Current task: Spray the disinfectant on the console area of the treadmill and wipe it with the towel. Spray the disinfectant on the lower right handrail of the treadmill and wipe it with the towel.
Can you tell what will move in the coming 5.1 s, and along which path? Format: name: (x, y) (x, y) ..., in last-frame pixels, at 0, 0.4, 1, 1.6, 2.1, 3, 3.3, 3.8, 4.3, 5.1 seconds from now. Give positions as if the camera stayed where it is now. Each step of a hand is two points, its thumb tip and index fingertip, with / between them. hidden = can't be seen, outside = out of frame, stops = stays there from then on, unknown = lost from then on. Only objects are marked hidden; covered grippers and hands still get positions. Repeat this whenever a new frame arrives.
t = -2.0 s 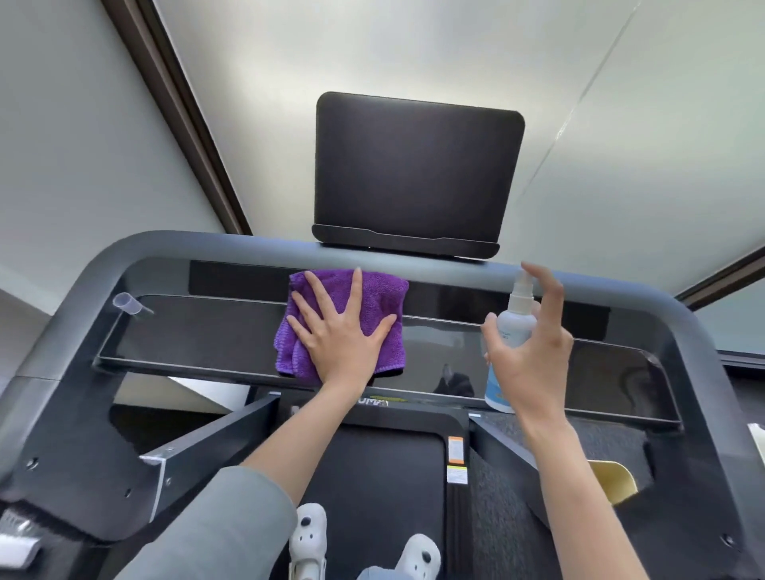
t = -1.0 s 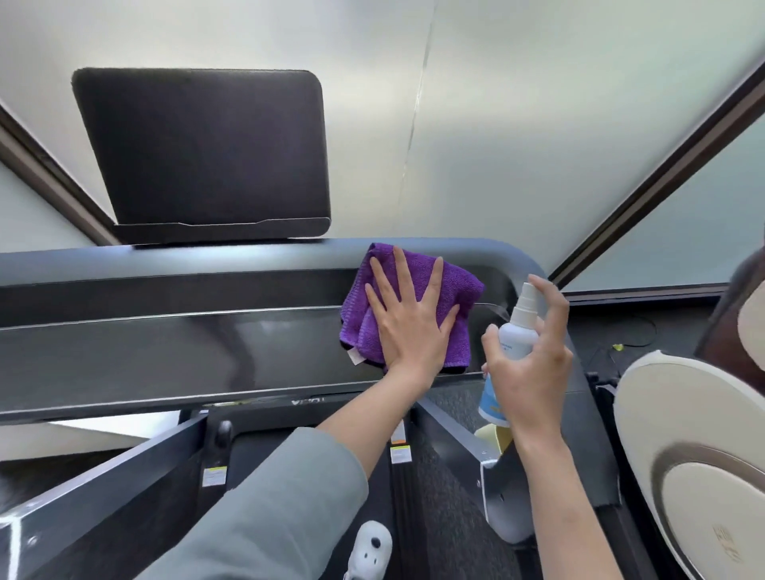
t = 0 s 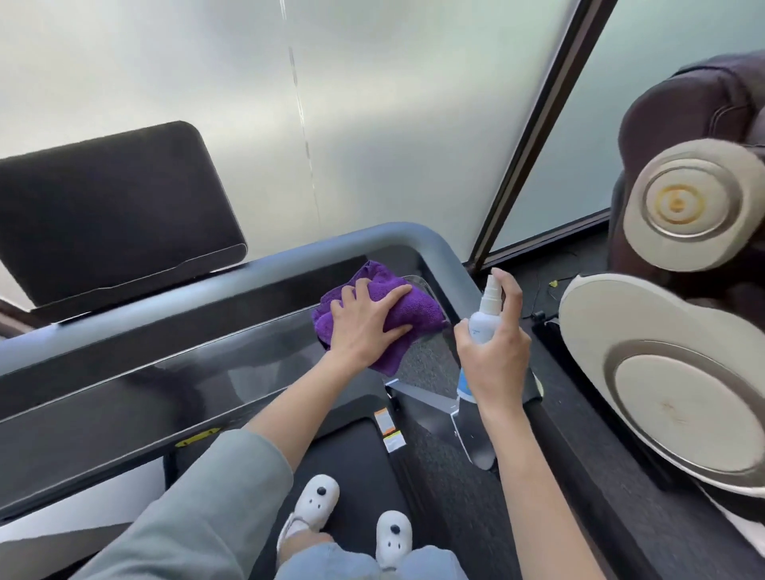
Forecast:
purple towel: (379, 315) (377, 310) (378, 310) (381, 294) (452, 282) (452, 300) (473, 332) (483, 333) (474, 321) (509, 433)
disinfectant spray bottle: (482, 338) (474, 343) (486, 384) (494, 408) (509, 389) (524, 399) (540, 408) (556, 436) (531, 435) (673, 571)
left hand: (410, 320)/(403, 279) (406, 324)/(408, 284) (405, 324)/(403, 290) (407, 288)/(398, 254) (495, 295)/(487, 276) (496, 303)/(477, 274) (517, 350)/(504, 316) (532, 364)/(515, 331) (521, 346)/(506, 316) (546, 444)/(529, 401)
right hand: (468, 322)/(492, 274) (462, 321)/(491, 283) (478, 364)/(511, 321) (490, 387)/(521, 346) (502, 367)/(539, 329) (516, 375)/(556, 338) (532, 378)/(577, 345) (547, 407)/(598, 375) (525, 408)/(573, 376) (647, 530)/(699, 479)

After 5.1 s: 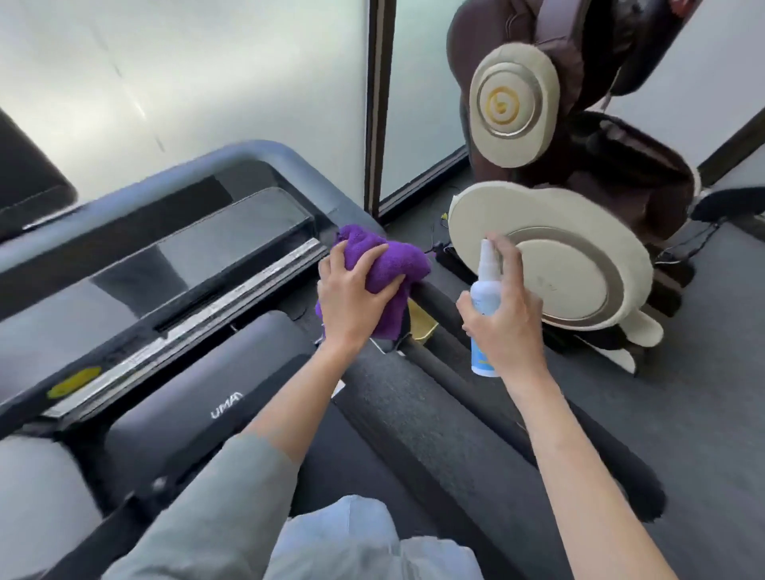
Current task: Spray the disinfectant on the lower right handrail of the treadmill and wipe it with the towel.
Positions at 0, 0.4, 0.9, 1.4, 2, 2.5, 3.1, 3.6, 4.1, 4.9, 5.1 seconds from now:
purple towel: (373, 277) (369, 363) (386, 405) (415, 376) (407, 372) (451, 390) (490, 420) (505, 446) (533, 458) (572, 414) (520, 369)
disinfectant spray bottle: (486, 309) (521, 349) (539, 338) (517, 301) (518, 286) (573, 333) (644, 381) (669, 401) (712, 451) (697, 434) (676, 421)
left hand: (400, 274)/(383, 248) (388, 343)/(355, 319) (406, 383)/(372, 355) (431, 349)/(392, 329) (419, 344)/(380, 327) (465, 362)/(424, 346) (504, 392)/(462, 374) (518, 415)/(479, 398) (554, 432)/(501, 410) (597, 395)/(530, 388) (545, 356)/(479, 350)
right hand: (468, 292)/(485, 235) (495, 335)/(477, 280) (516, 333)/(505, 273) (501, 302)/(473, 263) (502, 289)/(478, 247) (548, 332)/(535, 297) (614, 375)/(606, 338) (638, 392)/(636, 355) (677, 443)/(675, 412) (658, 426)/(660, 384) (639, 416)/(638, 373)

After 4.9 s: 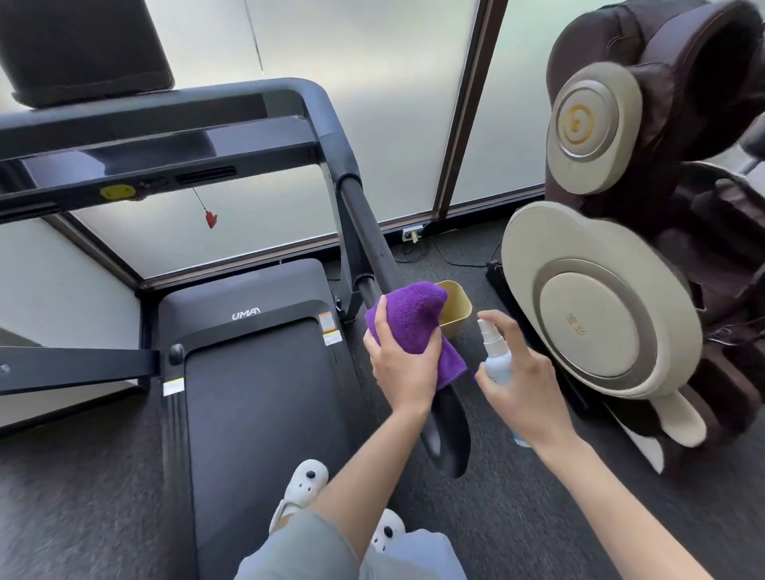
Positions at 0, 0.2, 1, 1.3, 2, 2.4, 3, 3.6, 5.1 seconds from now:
purple towel: (414, 331) (397, 287) (361, 201) (366, 215) (389, 260) (416, 321) (425, 328) (376, 241) (369, 216)
disinfectant spray bottle: (503, 379) (493, 366) (440, 274) (447, 287) (486, 302) (518, 337) (527, 335) (467, 270) (480, 271)
left hand: (443, 325)/(386, 294) (420, 283)/(368, 258) (379, 203)/(344, 178) (384, 219)/(348, 194) (407, 266)/(372, 244) (443, 330)/(398, 299) (432, 305)/(402, 291) (388, 216)/(359, 202) (383, 197)/(355, 188)
right hand: (482, 369)/(478, 314) (473, 358)/(470, 304) (423, 271)/(420, 220) (429, 284)/(428, 232) (463, 300)/(461, 261) (496, 334)/(495, 300) (502, 330)/(503, 297) (449, 267)/(445, 228) (457, 265)/(462, 229)

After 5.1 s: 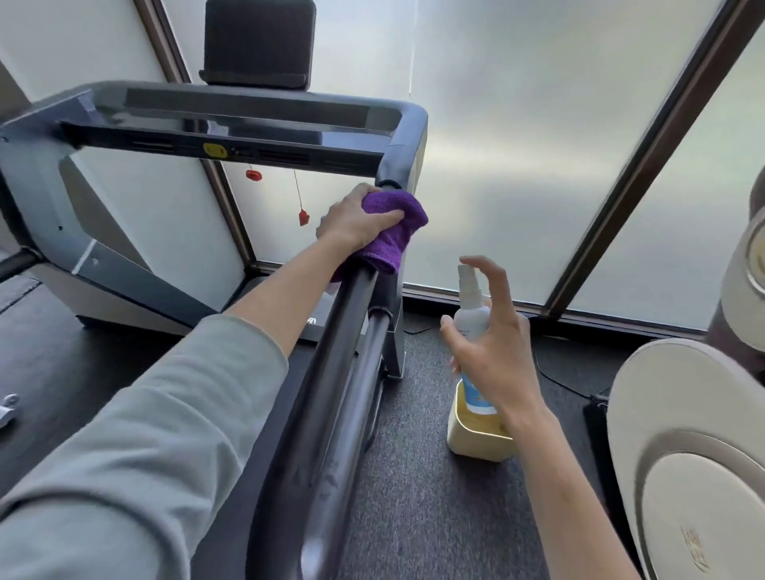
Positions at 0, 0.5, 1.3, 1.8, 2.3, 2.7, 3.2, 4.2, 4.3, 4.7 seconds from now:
purple towel: (385, 227) (365, 285) (381, 227) (366, 273) (306, 458) (286, 576) outside outside outside outside
disinfectant spray bottle: (475, 337) (467, 363) (463, 345) (477, 365) (470, 465) (473, 529) outside outside stops
left hand: (404, 208)/(383, 192) (387, 279)/(373, 243) (408, 210)/(383, 195) (387, 268)/(376, 235) (337, 453)/(320, 384) (317, 532)/(266, 479) outside/(242, 542) outside/(237, 570) outside/(243, 569) outside/(240, 508)
right hand: (449, 318)/(463, 263) (441, 345)/(453, 287) (443, 329)/(452, 273) (450, 345)/(463, 284) (433, 440)/(445, 374) (433, 498)/(441, 440) outside/(392, 550) outside stops

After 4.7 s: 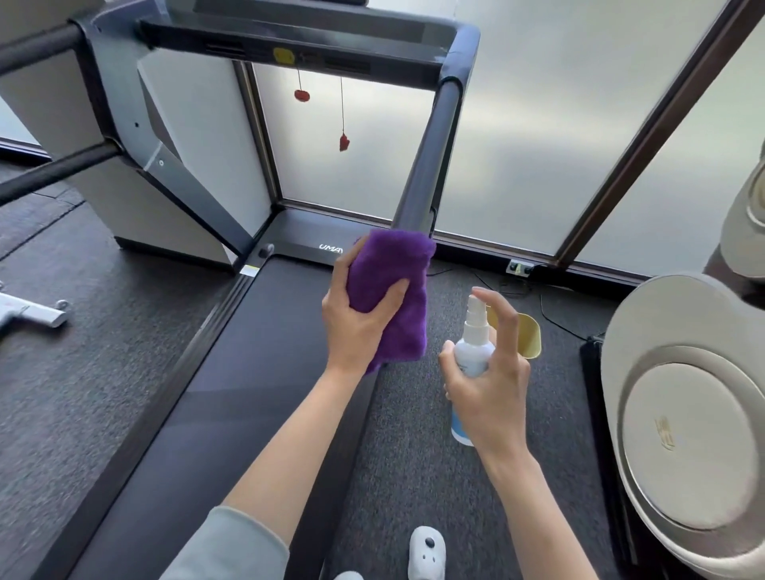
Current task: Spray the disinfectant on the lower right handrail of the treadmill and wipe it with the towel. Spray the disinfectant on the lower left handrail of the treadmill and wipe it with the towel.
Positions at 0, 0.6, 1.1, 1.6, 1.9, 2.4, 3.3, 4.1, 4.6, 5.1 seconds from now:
purple towel: (390, 294) (383, 314) (399, 337) (398, 329) (404, 328) (408, 327) (405, 330) (407, 329) (436, 321) (464, 287)
disinfectant spray bottle: (472, 368) (502, 371) (535, 309) (494, 260) (483, 258) (481, 238) (460, 259) (466, 243) (477, 221) (477, 211)
left hand: (407, 283)/(376, 245) (400, 303)/(365, 270) (410, 316)/(351, 316) (407, 304)/(354, 321) (410, 307)/(362, 331) (407, 303)/(369, 347) (405, 304)/(367, 350) (404, 306)/(373, 353) (433, 303)/(411, 350) (459, 270)/(432, 295)
right hand: (449, 346)/(472, 296) (474, 349)/(501, 299) (501, 303)/(512, 254) (468, 263)/(461, 219) (466, 269)/(448, 226) (465, 249)/(448, 214) (444, 272)/(430, 243) (456, 251)/(434, 229) (465, 226)/(448, 200) (466, 216)/(448, 191)

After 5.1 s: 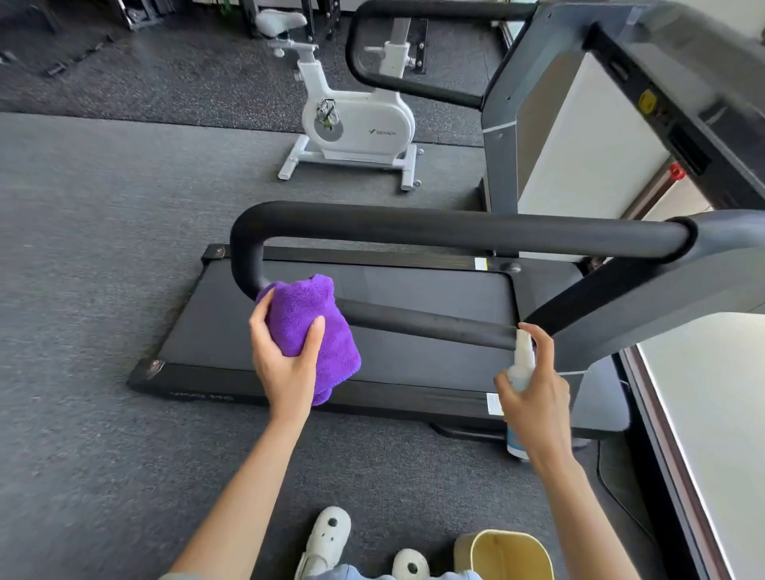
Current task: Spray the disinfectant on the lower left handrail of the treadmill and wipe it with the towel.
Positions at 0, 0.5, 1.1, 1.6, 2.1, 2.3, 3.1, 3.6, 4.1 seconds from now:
purple towel: (308, 334) (337, 309) (429, 326) (404, 320) (437, 327) (357, 314) (427, 325) (319, 309) (451, 330)
disinfectant spray bottle: (521, 390) (517, 386) (526, 398) (543, 408) (560, 402) (547, 393) (563, 423) (487, 385) (557, 435)
left hand: (318, 317)/(276, 290) (382, 299)/(354, 285) (470, 333)/(446, 298) (456, 324)/(429, 290) (487, 334)/(459, 303) (407, 314)/(371, 294) (472, 345)/(450, 305) (370, 307)/(337, 292) (509, 340)/(477, 302)
right hand: (505, 375)/(519, 329) (501, 373)/(515, 322) (511, 382)/(524, 334) (526, 391)/(549, 346) (541, 385)/(565, 337) (531, 376)/(554, 328) (543, 402)/(565, 356) (469, 367)/(485, 318) (536, 412)/(563, 365)

